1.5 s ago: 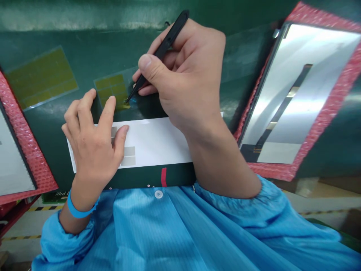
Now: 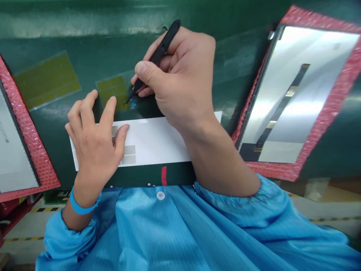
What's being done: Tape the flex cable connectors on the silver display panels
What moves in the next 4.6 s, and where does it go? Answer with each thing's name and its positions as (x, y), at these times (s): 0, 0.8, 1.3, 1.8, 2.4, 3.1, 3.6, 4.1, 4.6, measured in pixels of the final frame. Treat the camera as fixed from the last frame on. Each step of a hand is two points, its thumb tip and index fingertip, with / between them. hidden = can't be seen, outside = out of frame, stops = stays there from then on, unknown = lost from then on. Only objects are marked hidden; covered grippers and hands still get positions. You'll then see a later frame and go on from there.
black tweezers: (155, 59) outside outside outside outside outside outside outside outside
small piece of yellow tape: (125, 106) (250, 93) (293, 131) (309, 128) (312, 129) (295, 129) (261, 130) (254, 131) (254, 131)
left hand: (124, 126)/(115, 99) (105, 117)/(102, 81) (259, 145)/(289, 115) (259, 147)/(289, 117) (261, 147)/(289, 117) (254, 148)/(277, 129) (251, 146)/(272, 127) (251, 156)/(284, 128) (236, 157)/(267, 130)

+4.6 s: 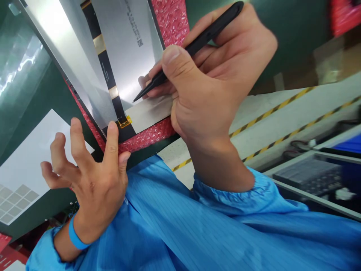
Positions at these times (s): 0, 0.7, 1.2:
black tweezers: (189, 51) (176, 69) (25, 184)
left hand: (124, 155)/(117, 126) (118, 159)/(112, 142) (10, 225)/(1, 212)
right hand: (159, 48)/(180, 58) (153, 63)/(178, 61) (12, 190)/(28, 175)

